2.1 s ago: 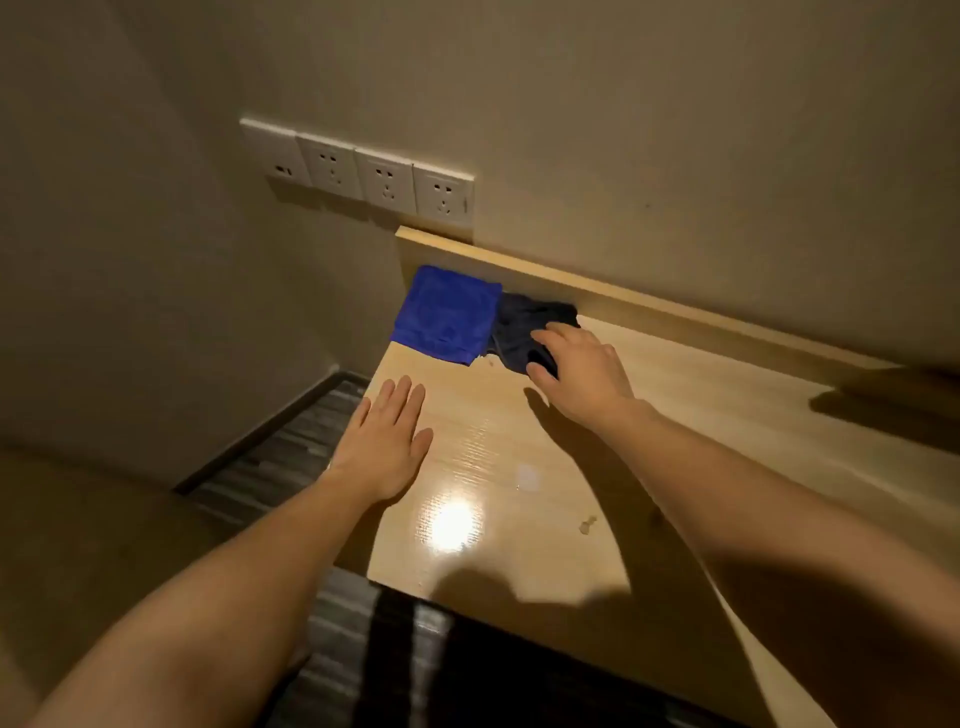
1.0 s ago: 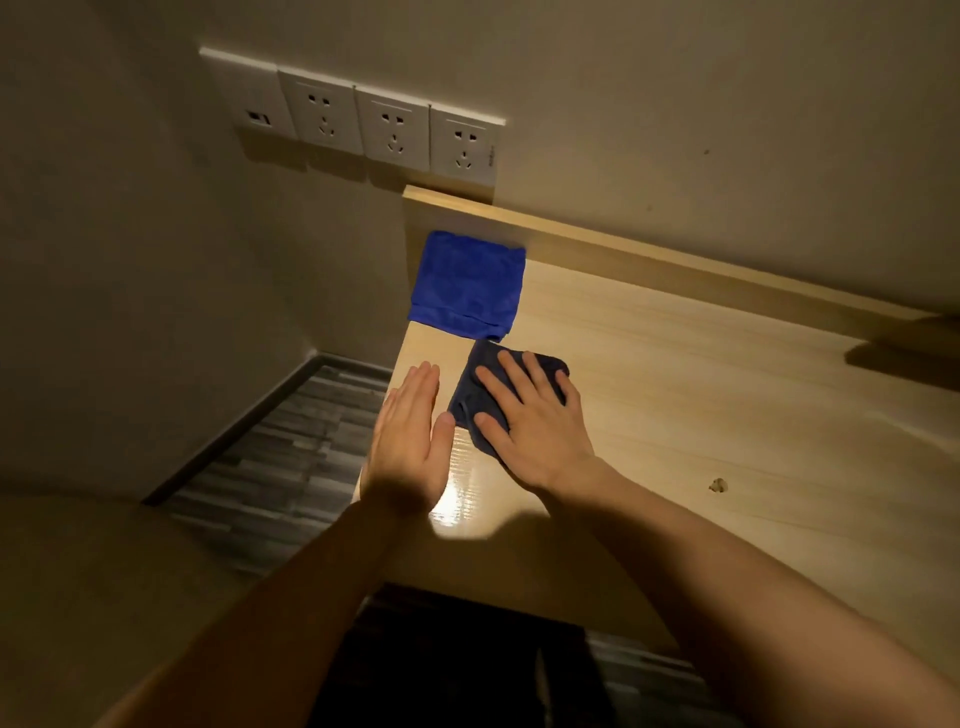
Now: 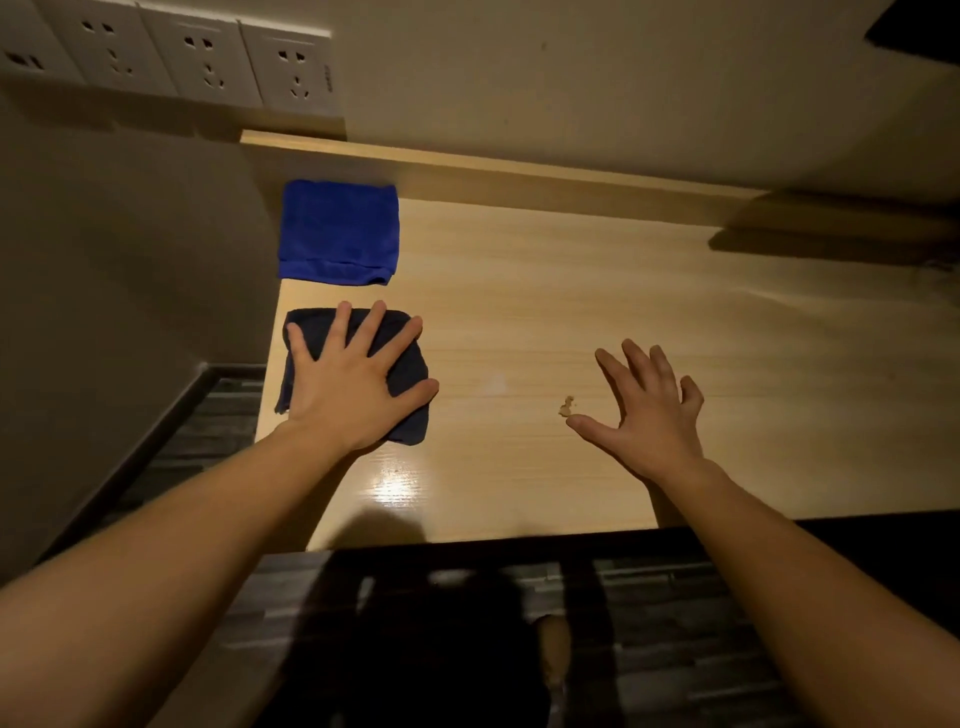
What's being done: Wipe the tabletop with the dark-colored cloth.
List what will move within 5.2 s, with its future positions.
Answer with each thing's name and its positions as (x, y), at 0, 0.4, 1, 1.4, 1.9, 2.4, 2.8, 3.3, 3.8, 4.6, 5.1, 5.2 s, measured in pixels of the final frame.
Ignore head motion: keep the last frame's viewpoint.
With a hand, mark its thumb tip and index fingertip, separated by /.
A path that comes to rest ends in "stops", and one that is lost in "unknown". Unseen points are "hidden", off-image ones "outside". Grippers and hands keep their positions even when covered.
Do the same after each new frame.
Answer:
dark navy cloth: (357, 371) (348, 434) (422, 538) (494, 239) (465, 246) (461, 373) (474, 469) (558, 450) (522, 228) (556, 374) (580, 501) (612, 525)
left hand: (432, 373)/(416, 311) (416, 433)/(410, 373) (430, 502)/(433, 482) (500, 179)/(503, 214) (511, 265)/(501, 231) (510, 398)/(504, 353) (515, 495)/(505, 450) (567, 441)/(578, 430) (563, 242)/(545, 218) (598, 395)/(587, 354) (618, 536)/(601, 495) (636, 557)/(631, 517)
right hand: (571, 415)/(603, 351) (574, 412)/(604, 351) (575, 414)/(606, 353) (577, 407)/(605, 345) (578, 405)/(603, 349) (581, 409)/(609, 349) (579, 411)/(607, 351) (613, 391)/(632, 334) (640, 362)/(658, 312) (647, 363)/(663, 312) (646, 367)/(661, 320) (646, 368)/(661, 321)

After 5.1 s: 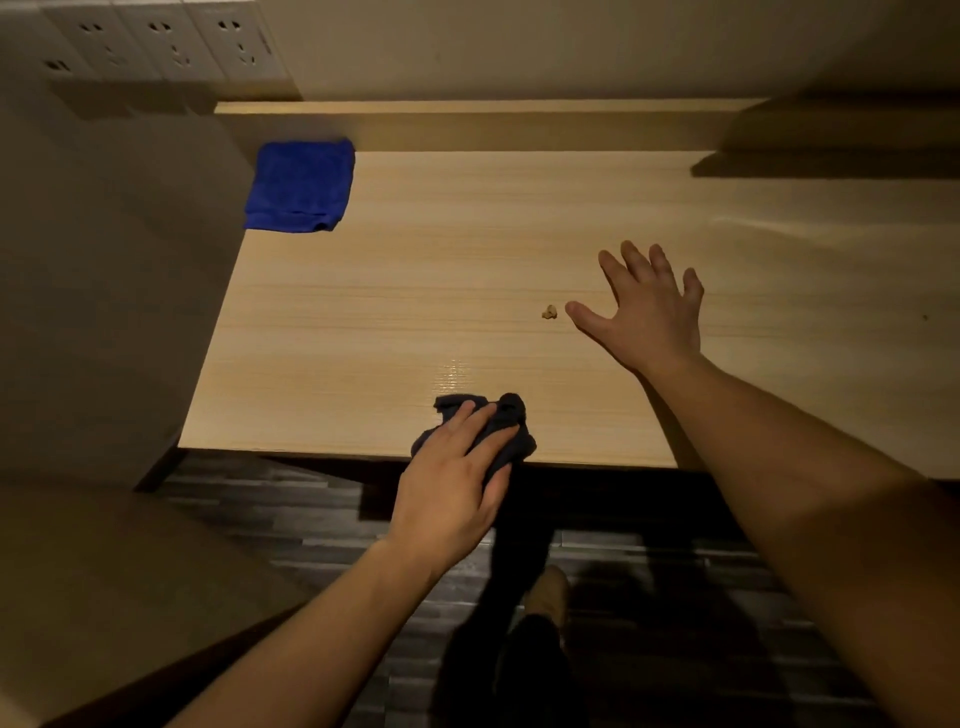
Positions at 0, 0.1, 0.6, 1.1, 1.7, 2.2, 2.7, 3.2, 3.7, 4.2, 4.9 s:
dark navy cloth: (477, 429) (495, 450) (555, 161) (562, 162) (542, 179) (551, 247) (530, 356) (508, 441) (611, 197) (607, 180) (621, 313)
left hand: (504, 463)/(506, 427) (509, 481)/(520, 446) (563, 164)/(559, 149) (499, 221)/(479, 184) (490, 230)/(469, 193) (489, 231)/(470, 195) (475, 275)/(467, 237) (484, 275)/(471, 237) (532, 265)/(511, 223) stops
right hand: (570, 300)/(607, 255) (571, 302)/(607, 256) (575, 296)/(608, 248) (576, 216)/(583, 191) (529, 213)/(512, 172) (537, 278)/(520, 246) (526, 380)/(506, 346) (520, 452)/(506, 439) (614, 182)/(599, 185) (598, 210)/(581, 179) (607, 344)/(587, 303)

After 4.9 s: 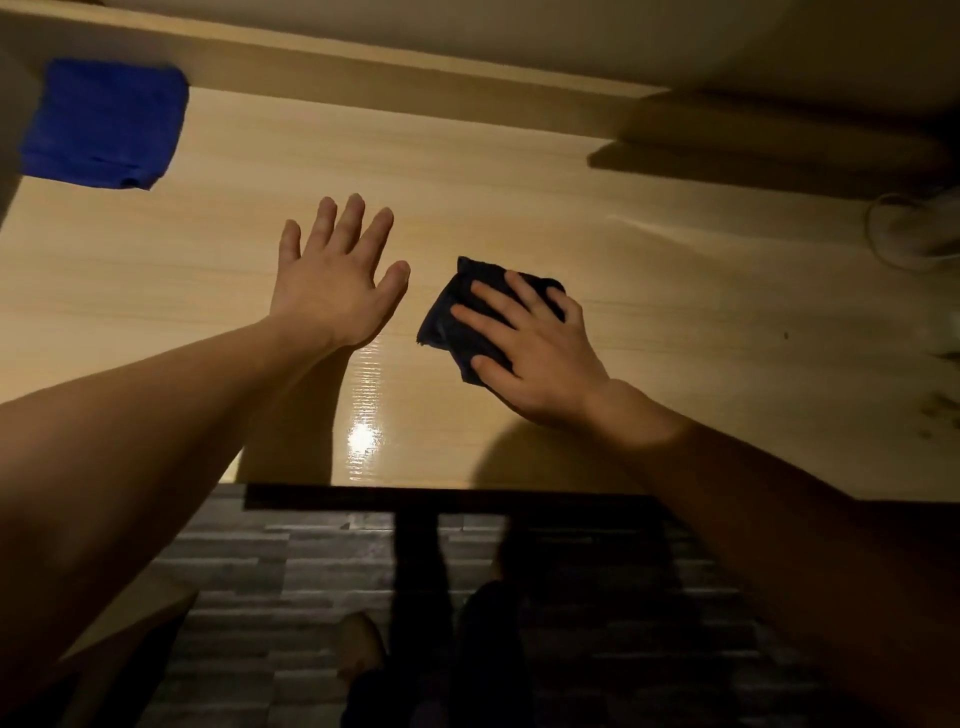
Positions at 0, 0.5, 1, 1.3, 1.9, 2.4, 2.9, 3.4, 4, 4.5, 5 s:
dark navy cloth: (492, 320) (474, 435) (540, 412) (595, 187) (579, 181) (592, 320) (576, 439) (637, 409) (631, 174) (641, 299) (638, 445)
left hand: (402, 257)/(382, 204) (404, 274)/(388, 217) (494, 290)/(474, 234) (494, 285)/(474, 232) (493, 285)/(474, 231) (492, 287)/(473, 231) (494, 288)/(473, 232) (576, 298)/(554, 241) (573, 296)/(555, 240) (573, 297)/(556, 242) (569, 302)/(552, 252)
right hand: (477, 353)/(461, 304) (463, 468)/(451, 416) (543, 385)/(529, 377) (597, 165)/(589, 165) (569, 209)/(554, 177) (581, 354)/(566, 309) (568, 481)/(555, 431) (649, 401)/(627, 380) (623, 188)/(611, 164) (637, 334)/(622, 291) (639, 488)/(620, 442)

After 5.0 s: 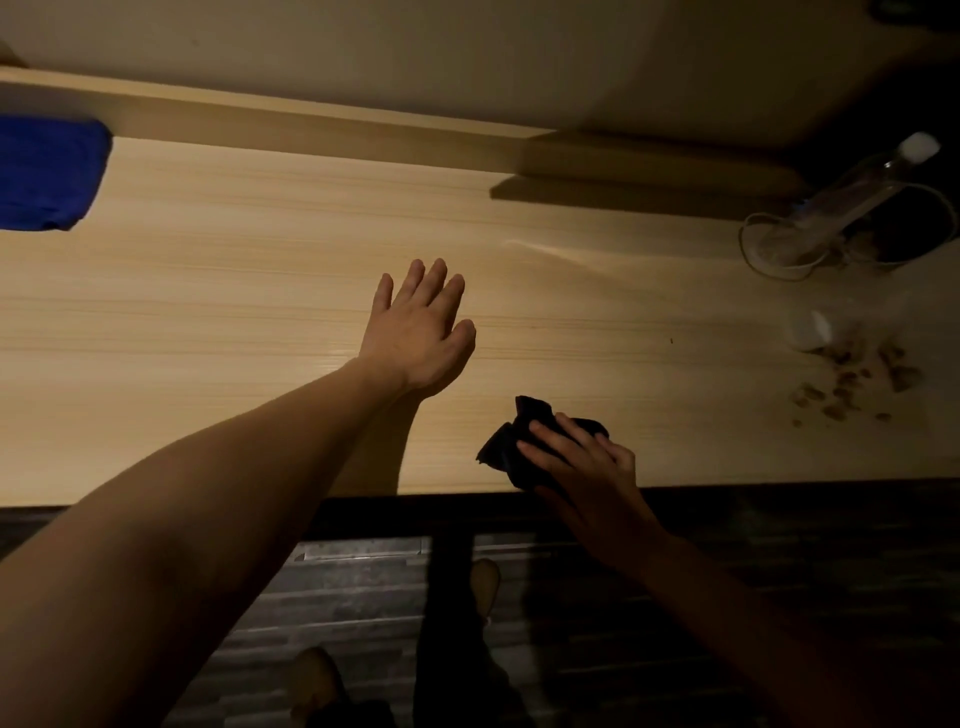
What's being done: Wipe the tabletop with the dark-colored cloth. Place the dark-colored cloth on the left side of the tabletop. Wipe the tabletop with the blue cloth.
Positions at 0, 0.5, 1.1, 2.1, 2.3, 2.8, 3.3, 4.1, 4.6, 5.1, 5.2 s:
dark navy cloth: (537, 444) (321, 417) (166, 293) (152, 180) stops
blue cloth: (46, 173) (46, 173) (46, 173) (53, 182) (48, 191) (11, 285) outside (134, 272) (122, 334) (120, 420) (120, 428)
left hand: (467, 317)/(455, 273) (322, 409)/(353, 397) (93, 254)/(123, 240) (64, 162)/(63, 123) (64, 185)/(54, 132) (27, 290)/(14, 224) outside (153, 286)/(155, 236) (131, 353)/(136, 293) (112, 442)/(116, 382) (110, 454)/(118, 394)
right hand: (537, 483)/(520, 442) (296, 488)/(313, 414) (188, 233)/(185, 231) (164, 282)/(220, 232) (172, 288)/(223, 236) (161, 284)/(218, 234) (185, 347)/(231, 281) (236, 354)/(270, 301) (235, 355)/(269, 301) stops

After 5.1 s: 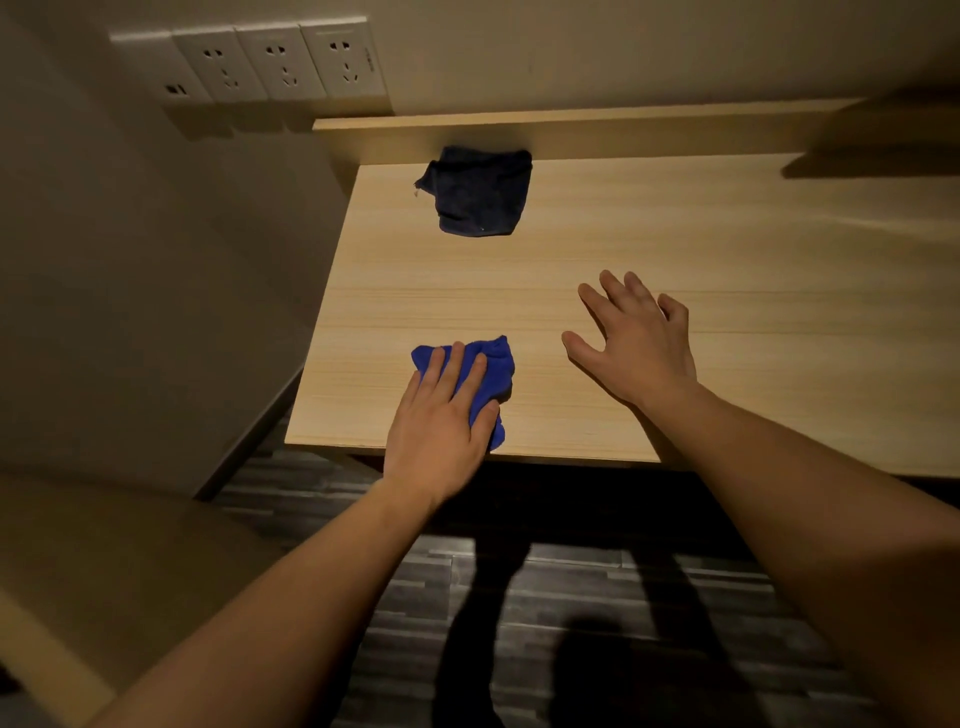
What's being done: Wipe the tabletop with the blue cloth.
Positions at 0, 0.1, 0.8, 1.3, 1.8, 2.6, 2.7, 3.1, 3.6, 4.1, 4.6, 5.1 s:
blue cloth: (466, 389) (469, 396) (554, 226) (559, 264) (570, 372) (607, 182) (602, 189) (585, 191) (568, 173) (598, 258) (619, 377) (617, 401)
left hand: (490, 400)/(477, 353) (492, 410)/(477, 364) (563, 226)/(557, 231) (581, 288)/(566, 245) (584, 396)/(569, 343) (631, 205)/(604, 166) (614, 207)/(583, 166) (504, 282)/(483, 248) (501, 282)/(483, 242) (502, 283)/(481, 248) (505, 284)/(484, 249) (616, 270)/(596, 234)
right hand: (570, 331)/(588, 287) (569, 331)/(587, 286) (643, 331)/(662, 280) (643, 331)/(663, 280) (643, 330)/(663, 280) (646, 329)/(663, 278) (646, 331)/(662, 281) (559, 216)/(563, 191) (545, 210)/(548, 171) (566, 287)/(565, 238) (581, 405)/(576, 345) (612, 452)/(601, 416)

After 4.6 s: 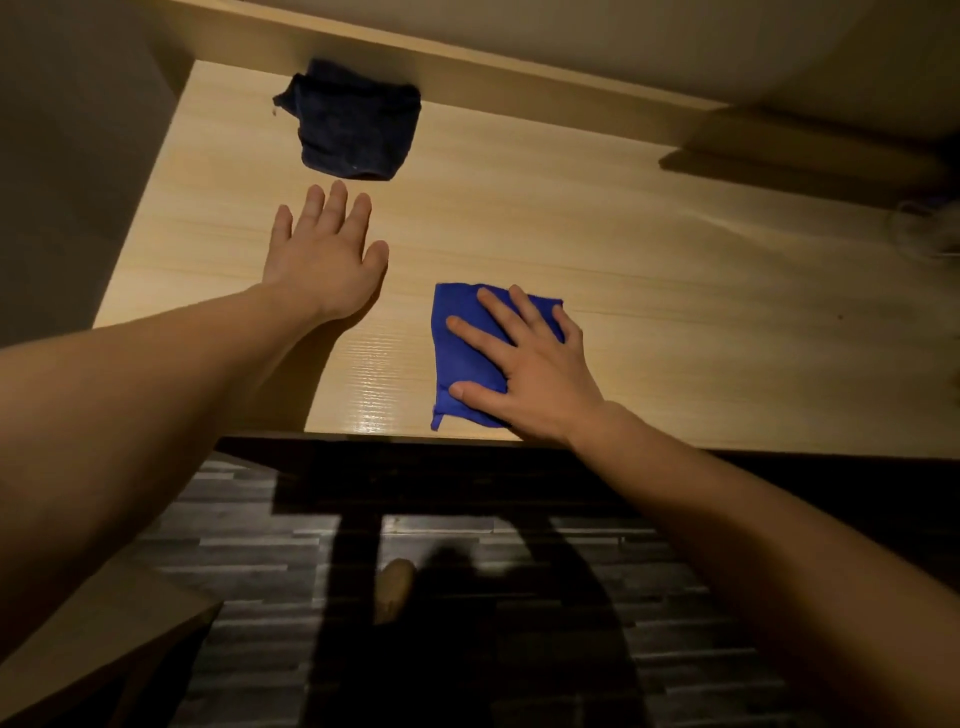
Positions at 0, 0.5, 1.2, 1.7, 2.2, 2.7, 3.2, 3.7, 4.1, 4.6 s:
blue cloth: (495, 353) (492, 394) (551, 157) (570, 198) (581, 325) (582, 412) (659, 224) (639, 169) (648, 239) (655, 363)
left hand: (380, 238)/(358, 195) (502, 237)/(485, 196) (511, 237)/(486, 192) (510, 234)/(488, 191) (511, 237)/(489, 193) (582, 251)/(553, 203) (587, 259)/(553, 211) stops
right hand: (456, 380)/(455, 315) (486, 431)/(477, 393) (541, 157)/(532, 130) (546, 210)/(534, 172) (559, 344)/(543, 293) (575, 431)/(557, 389) (661, 221)/(649, 194) (617, 180)/(606, 149) (625, 254)/(611, 214) (638, 388)/(619, 338)

